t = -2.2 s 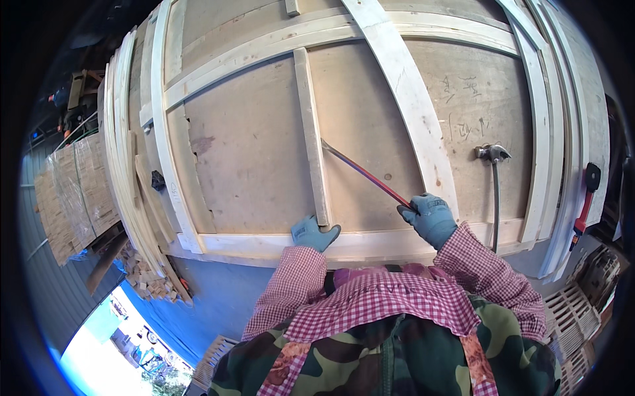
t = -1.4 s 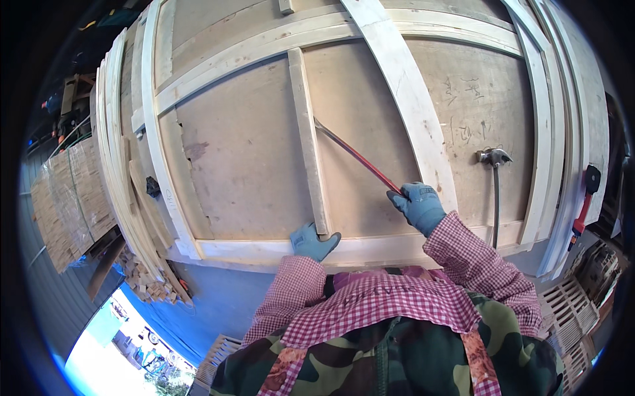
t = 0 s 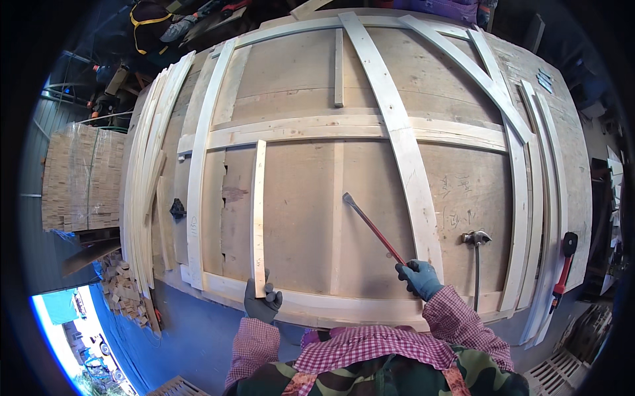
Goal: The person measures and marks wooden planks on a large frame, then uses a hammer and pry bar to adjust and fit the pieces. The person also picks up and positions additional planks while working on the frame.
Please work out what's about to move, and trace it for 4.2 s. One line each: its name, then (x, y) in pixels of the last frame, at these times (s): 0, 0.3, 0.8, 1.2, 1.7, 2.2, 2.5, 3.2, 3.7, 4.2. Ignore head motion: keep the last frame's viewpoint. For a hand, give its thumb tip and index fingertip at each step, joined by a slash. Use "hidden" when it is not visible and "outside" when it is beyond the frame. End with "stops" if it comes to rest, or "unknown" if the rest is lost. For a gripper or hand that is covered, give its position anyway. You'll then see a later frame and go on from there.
red pry bar: (377, 232) (380, 224) (379, 129) (378, 101) (378, 110) (382, 115) (386, 115) (390, 117) (378, 111) (357, 116)
short wooden batten: (259, 218) (246, 201) stops
left hand: (248, 279)/(266, 271) (243, 274)/(248, 275) (313, 207)/(306, 190) (346, 183)/(341, 165) (342, 157)/(330, 129) unknown
right hand: (398, 266)/(401, 275) (405, 258)/(406, 262) (400, 154)/(396, 146) (400, 103)/(391, 102) (406, 118)/(397, 118) (416, 127)/(408, 125) (418, 128)/(408, 125) (422, 128)/(412, 122) (393, 118)/(387, 118) (368, 137)/(369, 139)

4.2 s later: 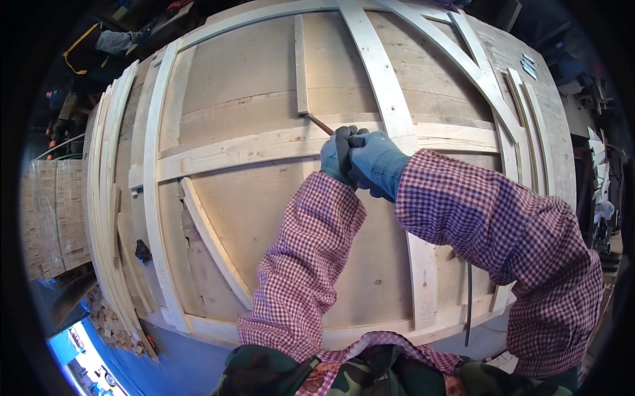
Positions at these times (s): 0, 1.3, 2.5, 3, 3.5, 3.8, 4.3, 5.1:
red pry bar: (327, 130) (336, 157) (330, 153) (319, 151) (354, 140) (341, 124) (336, 77) (320, 94)
left hand: (346, 127)/(359, 132) (359, 164)/(362, 172) (330, 137)/(340, 149) (329, 159)/(337, 167) (297, 170)/(262, 142) unknown
right hand: (344, 159)/(345, 158) (364, 207)/(359, 182) (352, 189)/(349, 172) (345, 208)/(343, 184) (377, 171)/(374, 161) (361, 154)/(359, 145) (354, 87)/(350, 89) (335, 103)/(336, 119)

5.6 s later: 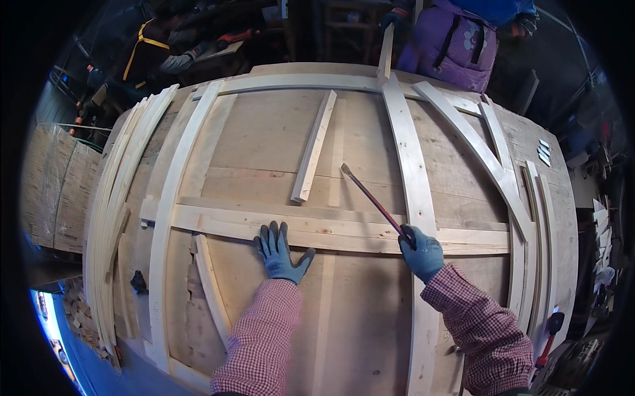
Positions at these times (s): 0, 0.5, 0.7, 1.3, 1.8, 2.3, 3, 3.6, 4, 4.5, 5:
red pry bar: (377, 205) (375, 221) (375, 220) (404, 272) (386, 369) (346, 387) outside (165, 335) (143, 297) (135, 313) (135, 313)
short wooden batten: (211, 289) (211, 289) (211, 289) (211, 289) (214, 307) (204, 312) (135, 359) (117, 279) stops
short wooden batten: (315, 146) (296, 142) (292, 144) (223, 312) (242, 307) (234, 320) (161, 363) (136, 280) (144, 286) (127, 295) (127, 295)
long wide pale plank: (421, 218) (421, 218) (421, 218) (421, 218) (421, 218) (421, 218) (421, 218) (421, 218) (421, 218) (421, 218) (420, 232)
left hand: (309, 252)/(281, 223) (297, 197)/(265, 183) (291, 193)/(268, 187) (259, 366)/(253, 357) (278, 351)/(228, 338) (252, 360)/(246, 341) outside/(179, 378) (139, 320)/(119, 301) (140, 325)/(131, 315) (131, 327)/(120, 315) outside/(227, 383)
right hand: (401, 240)/(404, 228) (407, 266)/(411, 246) (408, 266)/(411, 246) (429, 314)/(426, 304) (405, 395)/(403, 389) outside outside (184, 373)/(189, 367) (146, 333)/(155, 320) (248, 375)/(260, 366) (396, 387)/(437, 375)

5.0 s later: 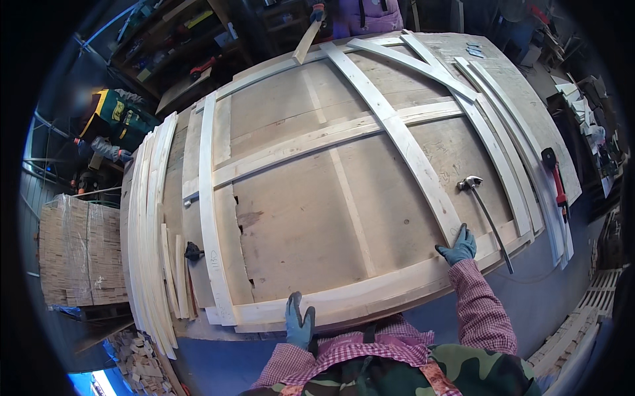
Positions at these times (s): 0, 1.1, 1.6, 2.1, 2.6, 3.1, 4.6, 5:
long wide pale plank: (391, 121) (334, 136) (341, 137) (341, 141) (357, 200) (363, 223) (342, 148) (341, 137)
left hand: (308, 310)/(292, 295) (343, 311)/(335, 299) (349, 309)/(343, 297) (359, 300)/(351, 285) (375, 307)/(357, 275) (376, 292)/(359, 271) (364, 284)/(354, 276) (370, 285)/(358, 278)
right hand: (440, 248)/(468, 224) (371, 287)/(400, 266) (370, 286)/(402, 264) (367, 289)/(398, 264) (401, 298)/(407, 268) (394, 281)/(393, 264) (464, 236)/(478, 219) (494, 240)/(500, 236)

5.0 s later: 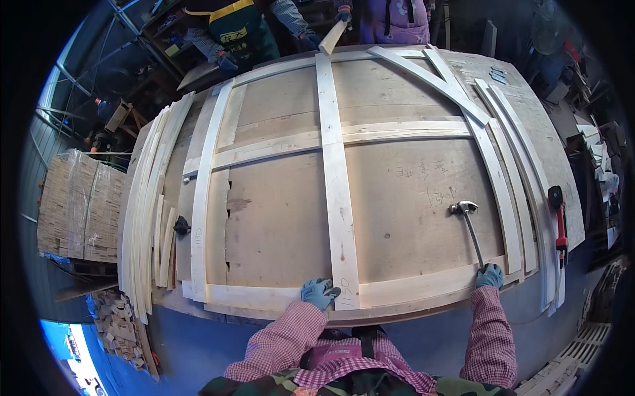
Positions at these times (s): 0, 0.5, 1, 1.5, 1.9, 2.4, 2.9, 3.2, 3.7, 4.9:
short wooden batten: (156, 244) (156, 244) (156, 244) (156, 244) (156, 244) (156, 244) (156, 244) (156, 244) (156, 244) (169, 249)
short wooden batten: (166, 252) (166, 252) (166, 252) (166, 252) (166, 252) (169, 251) (152, 262) (148, 262) (155, 253) (162, 243)
claw hammer: (472, 236) (446, 224) (367, 253) (295, 248) (274, 232) (291, 232) (289, 234) (261, 238) (255, 236) (255, 236)
left hand: (338, 294)/(329, 284) (341, 290)/(333, 282) (344, 289)/(333, 278) (251, 308)/(234, 299) (182, 294)/(169, 289) (177, 286)/(170, 282) (156, 291)/(169, 290) (153, 296)/(168, 292) (163, 285)/(170, 281) (166, 266)/(178, 270)
right hand: (479, 270)/(486, 267) (447, 265)/(449, 268) (388, 292)/(392, 296) (321, 277)/(323, 277) (279, 255)/(284, 248) (294, 264)/(300, 251) (292, 260)/(304, 242) (263, 258)/(273, 241) (207, 273)/(209, 260) (171, 276)/(185, 278)

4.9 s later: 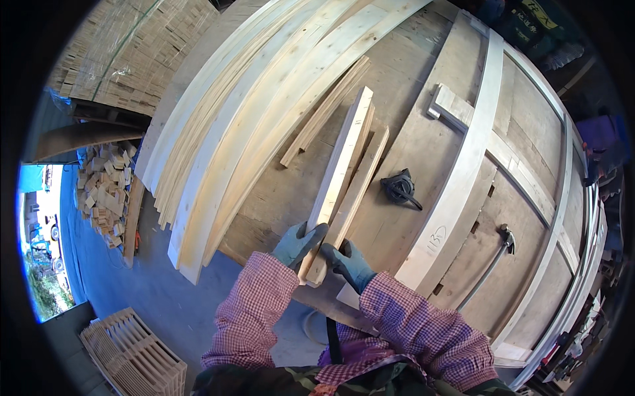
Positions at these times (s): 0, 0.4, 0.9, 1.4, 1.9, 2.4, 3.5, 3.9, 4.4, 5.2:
short wooden batten: (351, 203) (382, 184) (393, 176) (382, 209) (390, 312) outside outside outside outside (292, 195)
short wooden batten: (336, 180) (368, 188) (380, 172) (384, 197) (395, 316) outside outside outside outside (283, 204)
short plywood batten: (356, 158) (368, 190) (371, 192) hidden hidden hidden hidden hidden hidden (287, 208)
short plywood batten: (323, 111) (323, 111) (330, 111) (371, 183) (368, 339) hidden hidden outside outside (277, 201)
left hand: (324, 226)/(323, 225) (345, 229)/(342, 209) (307, 173)/(290, 158) (328, 240)/(330, 230) (337, 343)/(340, 312) outside outside outside outside/(333, 395) (289, 239)/(248, 207)
right hand: (323, 246)/(328, 244) (365, 250)/(339, 247) (385, 245)/(341, 245) (349, 251)/(332, 238) (365, 388)/(353, 343) outside outside outside outside (380, 205)/(399, 164)

